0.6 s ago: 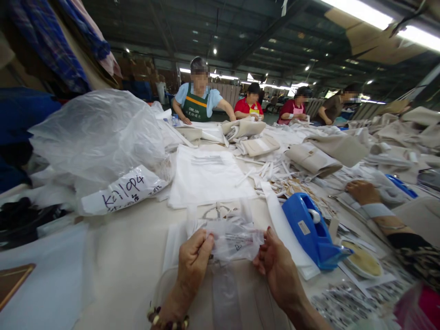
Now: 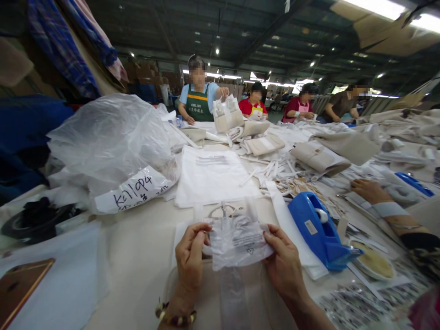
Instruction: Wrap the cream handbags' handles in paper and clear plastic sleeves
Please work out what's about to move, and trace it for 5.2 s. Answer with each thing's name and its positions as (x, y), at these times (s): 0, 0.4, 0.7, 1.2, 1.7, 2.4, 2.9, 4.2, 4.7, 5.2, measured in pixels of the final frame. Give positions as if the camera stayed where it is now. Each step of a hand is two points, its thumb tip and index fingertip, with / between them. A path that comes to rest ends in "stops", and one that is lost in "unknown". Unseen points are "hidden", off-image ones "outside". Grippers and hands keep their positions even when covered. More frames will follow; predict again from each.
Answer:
small clear printed plastic sleeve: (238, 244) (248, 244) (238, 265) (233, 248) (228, 246) hidden hidden hidden hidden hidden
left hand: (202, 236)/(211, 229) (226, 257)/(235, 243) (220, 238)/(224, 239) (218, 241)/(224, 243) (221, 242)/(222, 257) unknown
right hand: (263, 232)/(261, 228) (270, 229)/(268, 225) (262, 238)/(260, 237) (246, 235)/(245, 230) (236, 262)/(220, 247) (289, 255)/(277, 247) (364, 232)/(358, 230) (229, 199)/(229, 198) (227, 196)/(233, 189) (224, 199)/(231, 189)

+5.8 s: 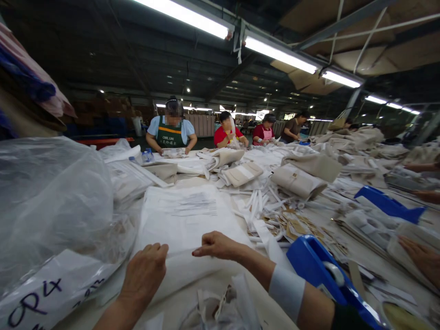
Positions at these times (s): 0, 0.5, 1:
large translucent white printed packing bag: (189, 229) (180, 238) (180, 242)
left hand: (157, 253)/(166, 259) (93, 293)/(108, 297) (111, 302)/(107, 293)
right hand: (192, 257)/(206, 255) (249, 245)/(244, 246) (239, 248)/(247, 253)

